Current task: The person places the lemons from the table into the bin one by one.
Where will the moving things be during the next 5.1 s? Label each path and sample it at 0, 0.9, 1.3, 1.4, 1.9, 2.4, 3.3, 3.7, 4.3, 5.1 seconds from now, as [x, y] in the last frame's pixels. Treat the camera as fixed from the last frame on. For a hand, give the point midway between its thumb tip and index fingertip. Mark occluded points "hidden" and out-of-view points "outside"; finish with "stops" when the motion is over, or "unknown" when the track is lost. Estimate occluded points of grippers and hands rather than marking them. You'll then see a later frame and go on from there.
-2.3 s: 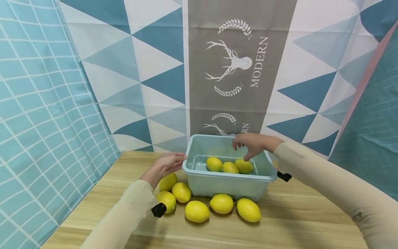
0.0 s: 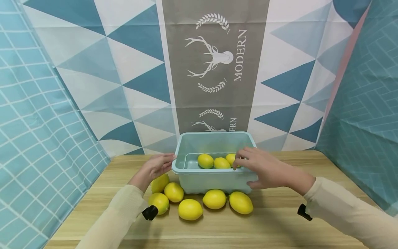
yellow lemon: [241, 203] [241, 203] [241, 203] [240, 203] [243, 210] [247, 218] stops
right hand: [238, 179] [234, 207] [233, 210] [232, 208] [232, 217] [236, 227] [233, 232] [231, 228] [231, 225] [233, 228]

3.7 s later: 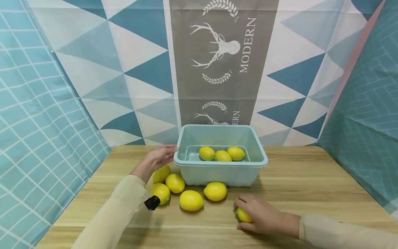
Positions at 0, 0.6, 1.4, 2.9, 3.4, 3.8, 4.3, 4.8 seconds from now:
yellow lemon: [246, 214] [245, 213] [248, 214] [250, 211] [249, 206] [250, 204] [249, 203] [250, 201]
right hand: [232, 222] [232, 219] [234, 221] [242, 219] [241, 214] [241, 212] [241, 210] [240, 209]

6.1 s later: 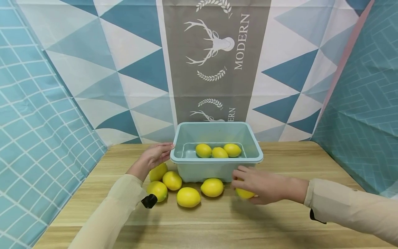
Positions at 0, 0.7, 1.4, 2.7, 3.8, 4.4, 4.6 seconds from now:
yellow lemon: [246, 191] [245, 187] [245, 179] [246, 161] [241, 153] [238, 152] [236, 151]
right hand: [237, 198] [237, 193] [238, 184] [238, 168] [233, 160] [230, 159] [229, 158]

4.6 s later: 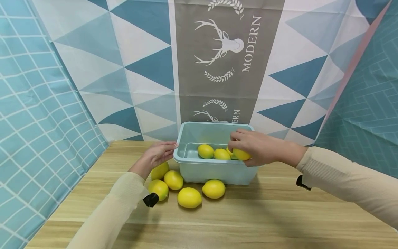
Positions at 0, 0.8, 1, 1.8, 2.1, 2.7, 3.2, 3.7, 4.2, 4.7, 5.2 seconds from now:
yellow lemon: [243, 153] [234, 148] [233, 147] [229, 136] [228, 134] [228, 131] [225, 131] [221, 130] [215, 129] [209, 131] [209, 132]
right hand: [235, 159] [229, 154] [227, 153] [222, 143] [222, 141] [221, 136] [218, 137] [215, 135] [210, 135] [204, 137] [204, 138]

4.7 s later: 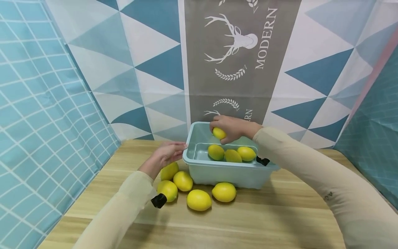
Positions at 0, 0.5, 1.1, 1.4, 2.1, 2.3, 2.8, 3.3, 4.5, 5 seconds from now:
yellow lemon: [220, 132] [219, 133] [215, 145] [210, 147] [203, 156] stops
right hand: [214, 138] [214, 139] [211, 151] [205, 152] [205, 146] [206, 144] [213, 145] [220, 152] [224, 186] [218, 196]

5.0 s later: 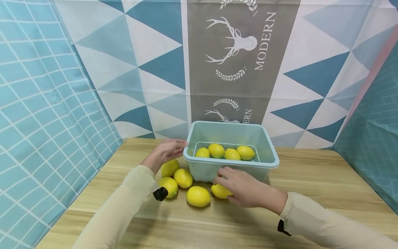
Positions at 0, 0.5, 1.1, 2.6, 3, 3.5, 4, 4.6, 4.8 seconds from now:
yellow lemon: [222, 190] [221, 190] [227, 202] [232, 206] [235, 205] [236, 204] [238, 201] stops
right hand: [217, 192] [214, 197] [219, 213] [221, 216] [224, 212] [227, 210] [228, 209] [230, 208] [230, 205]

